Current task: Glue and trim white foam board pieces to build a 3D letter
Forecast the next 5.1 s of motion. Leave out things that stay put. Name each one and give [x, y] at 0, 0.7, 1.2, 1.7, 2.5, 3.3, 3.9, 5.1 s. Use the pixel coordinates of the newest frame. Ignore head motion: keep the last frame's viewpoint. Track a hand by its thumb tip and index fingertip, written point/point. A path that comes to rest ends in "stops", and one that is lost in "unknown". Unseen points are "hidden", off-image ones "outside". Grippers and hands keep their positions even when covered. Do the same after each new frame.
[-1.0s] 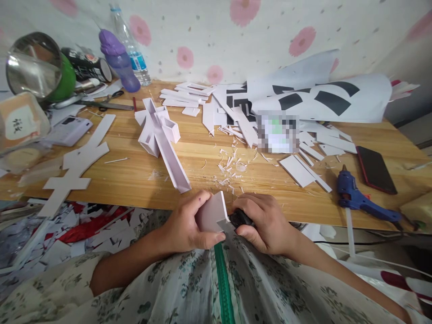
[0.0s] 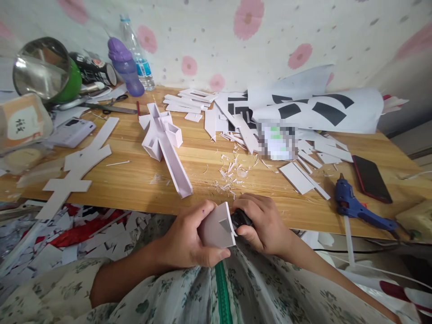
black utility knife: [240, 220] [238, 200] [248, 179] [276, 192] [276, 192] [276, 192] [276, 192] [269, 196]
long white foam board strip: [217, 226] [224, 247] [219, 220] [195, 227] [212, 189] [212, 189] [211, 190] [220, 186]
left hand: [225, 247]/[217, 224] [234, 267]/[221, 235] [226, 237]/[215, 212] [232, 299]/[198, 225] [172, 190]/[180, 186] [175, 191]/[182, 189] [182, 196]/[184, 191] [184, 190]/[183, 197]
right hand: [240, 233]/[232, 213] [237, 209]/[234, 198] [235, 181]/[241, 175] [214, 254]/[204, 218] [227, 185]/[213, 178] [225, 184]/[209, 175] [225, 186]/[213, 180] [279, 210]/[270, 178]

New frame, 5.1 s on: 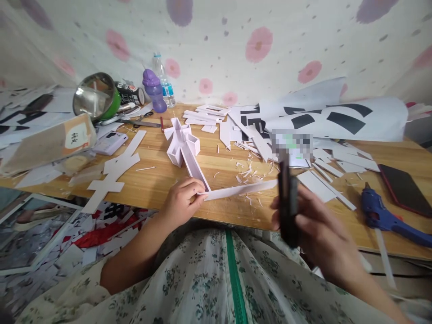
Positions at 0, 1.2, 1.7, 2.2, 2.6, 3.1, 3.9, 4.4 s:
black utility knife: [288, 200] [242, 252] [242, 251] [243, 249] [241, 250] [241, 250] [266, 229] hidden
long white foam board strip: [238, 190] [238, 188] [237, 190] [238, 190] [236, 189] [237, 189] [262, 190] [262, 194]
left hand: [205, 193]/[204, 199] [205, 193]/[205, 198] [205, 193]/[204, 199] [205, 193]/[202, 199] [204, 194]/[203, 199] [205, 193]/[205, 197] [238, 207]/[238, 212] [236, 207]/[239, 212]
right hand: [300, 213]/[288, 182] [229, 232]/[218, 215] [229, 231]/[218, 215] [231, 231]/[219, 213] [229, 230]/[217, 214] [229, 229]/[220, 205] [276, 247]/[260, 212] [290, 255]/[255, 214]

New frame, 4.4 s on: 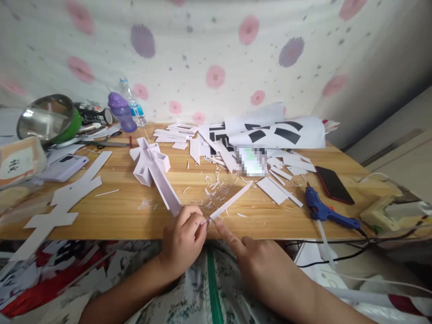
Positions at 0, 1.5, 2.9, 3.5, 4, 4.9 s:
black utility knife: hidden [222, 229] [213, 192] stops
long white foam board strip: [228, 202] [221, 174] stops
small white foam board piece: hidden [204, 221] [219, 213] [218, 208] [211, 205] [206, 214]
left hand: [202, 219]/[205, 224] [201, 219]/[202, 224] [217, 211]/[214, 211] [216, 207]/[214, 206] [211, 204]/[210, 205] [210, 221]/[217, 218]
right hand: [251, 258]/[219, 223] [237, 244]/[218, 220] [265, 177]/[259, 176] stops

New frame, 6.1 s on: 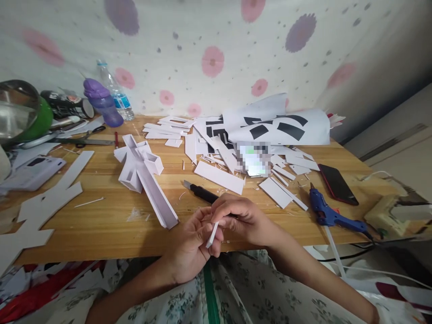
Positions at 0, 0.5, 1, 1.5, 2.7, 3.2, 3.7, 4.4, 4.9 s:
black utility knife: [209, 196] [213, 190] [240, 231] [235, 235] [237, 231] [240, 226] [236, 233] [239, 221] [244, 215]
small white foam board piece: [213, 234] [211, 225] [216, 215] [216, 220] [217, 233] [217, 228] stops
left hand: [213, 225]/[216, 218] [211, 218]/[206, 213] [218, 218]/[210, 204] [218, 223]/[214, 211] [218, 232]/[218, 217] [219, 228]/[215, 215] [218, 232]/[215, 215] [217, 229]/[217, 215] [217, 227]/[215, 216]
right hand: [223, 222]/[217, 226] [215, 197]/[210, 184] [235, 244]/[234, 230] [226, 249]/[232, 235] [227, 243]/[236, 232] [232, 234]/[239, 228] [224, 245]/[234, 234] [230, 228]/[239, 224] [236, 221]/[245, 220]

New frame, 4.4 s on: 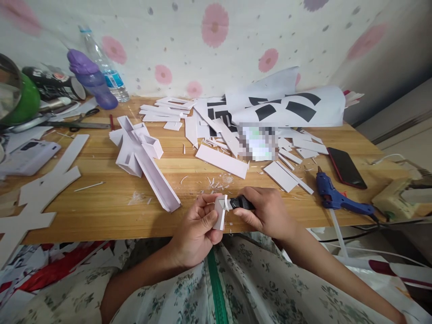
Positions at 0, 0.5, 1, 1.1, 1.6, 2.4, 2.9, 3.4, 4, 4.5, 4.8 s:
black utility knife: [242, 203] [248, 198] [237, 215] [237, 213] [241, 205] [246, 196] [247, 198] [242, 214] [241, 215] [247, 201] [247, 218]
small white foam board piece: [220, 213] [219, 211] [218, 211] [219, 212] [219, 215] [218, 211] [215, 199] [215, 201] [217, 205] [229, 229] [219, 208]
left hand: [220, 211]/[220, 198] [220, 209]/[218, 199] [220, 213]/[217, 198] [218, 212]/[217, 199] [219, 213]/[218, 202] [220, 210]/[221, 205] [218, 200]/[220, 210] [220, 204]/[218, 210] [226, 216]/[219, 227] [232, 232]/[227, 250] [226, 217]/[220, 229]
right hand: [233, 211]/[243, 206] [240, 203]/[248, 202] [226, 225]/[235, 215] [227, 222]/[237, 213] [232, 211]/[242, 207] [226, 204]/[233, 205] [223, 204]/[231, 207] [241, 213]/[235, 210] [235, 207]/[235, 211] [246, 203]/[241, 202] [241, 216]/[239, 216]

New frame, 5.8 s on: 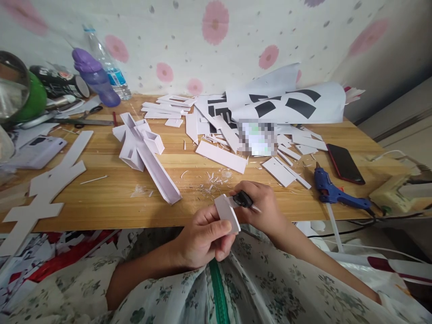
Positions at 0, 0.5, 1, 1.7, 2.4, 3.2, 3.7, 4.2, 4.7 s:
black utility knife: [243, 200] [240, 216] [242, 217] [239, 210] [240, 202] [252, 206] [240, 211] [236, 207] [237, 199]
small white foam board piece: [227, 214] [218, 203] [219, 205] [223, 215] [230, 223] [223, 211] [218, 202] [216, 204] [222, 218]
left hand: [232, 220]/[227, 234] [223, 208]/[220, 220] [224, 212]/[222, 225] [226, 223]/[223, 235] [235, 234]/[228, 246] [216, 201]/[230, 214] [223, 201]/[219, 206] [219, 204]/[219, 204] [219, 212]/[219, 219]
right hand: [240, 202]/[236, 200] [234, 208]/[234, 212] [233, 208]/[234, 212] [235, 207]/[233, 207] [239, 204]/[234, 201] [234, 213]/[231, 203] [222, 210]/[235, 206] [228, 196]/[237, 204] [228, 191]/[233, 196]

